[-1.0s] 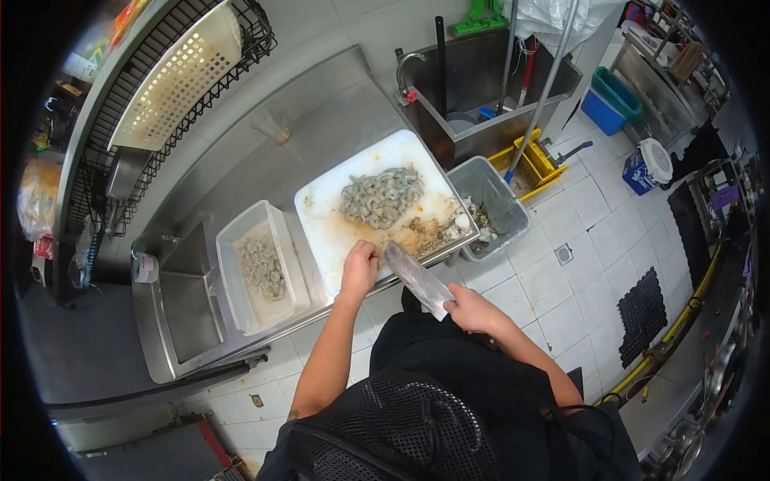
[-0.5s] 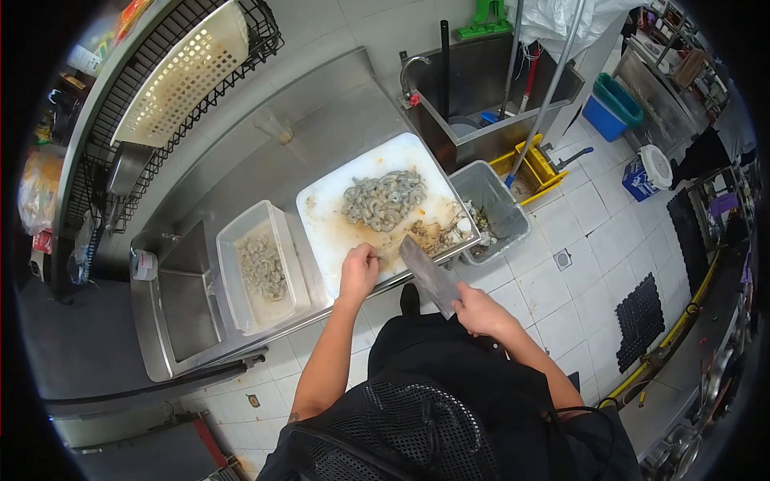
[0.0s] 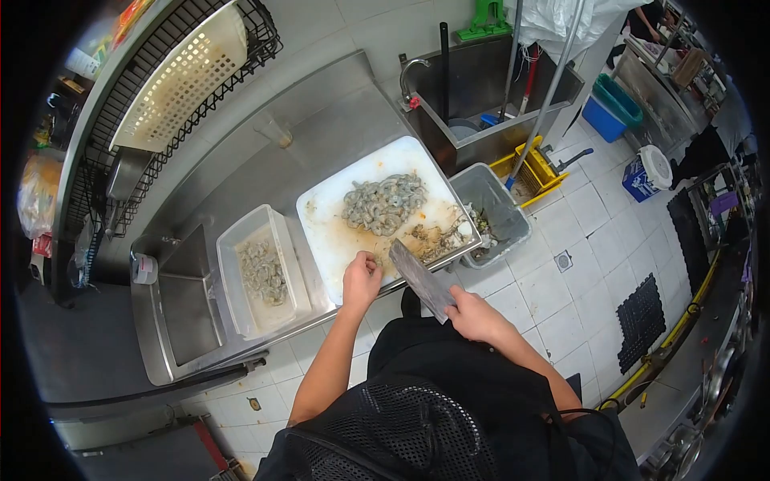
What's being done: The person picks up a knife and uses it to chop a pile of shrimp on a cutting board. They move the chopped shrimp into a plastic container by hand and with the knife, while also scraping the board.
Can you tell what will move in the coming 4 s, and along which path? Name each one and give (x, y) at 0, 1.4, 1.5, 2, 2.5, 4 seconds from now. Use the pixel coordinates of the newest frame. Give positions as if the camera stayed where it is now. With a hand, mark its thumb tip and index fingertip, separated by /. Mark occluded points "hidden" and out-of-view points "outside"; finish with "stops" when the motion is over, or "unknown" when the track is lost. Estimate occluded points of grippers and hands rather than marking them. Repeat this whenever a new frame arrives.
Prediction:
steel cleaver: (423, 280) (417, 273) (417, 276) (400, 272) (402, 270) (425, 271)
raw peeled shrimp: (373, 263) (380, 266) (379, 264) (372, 269) (310, 265) hidden
left hand: (380, 269)/(374, 262) (378, 269)/(378, 265) (378, 268)/(377, 264) (369, 275)/(368, 269) (305, 267)/(306, 263) (377, 255)/(378, 249)
right hand: (447, 307)/(454, 302) (449, 299)/(452, 291) (448, 299)/(450, 291) (439, 296)/(437, 287) (435, 289)/(438, 281) (446, 297)/(450, 300)

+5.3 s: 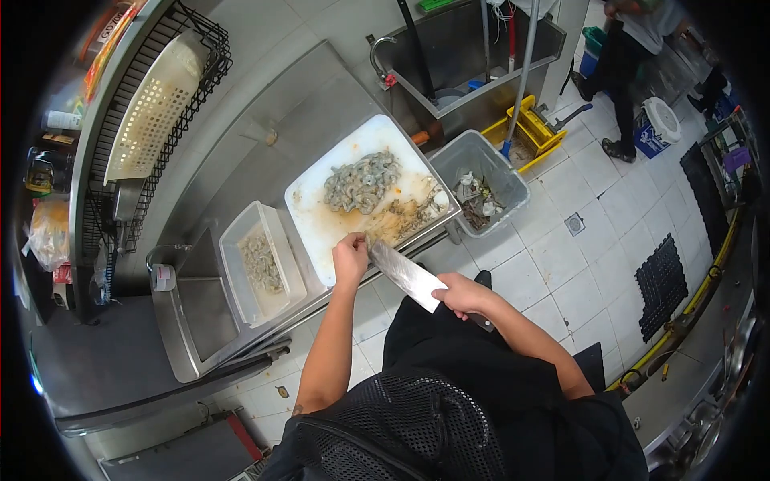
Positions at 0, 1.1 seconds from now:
steel cleaver: (408, 275) (382, 268)
left hand: (362, 242)/(363, 236) (349, 252)/(347, 251)
right hand: (433, 292)/(435, 291) (406, 294)/(416, 287)

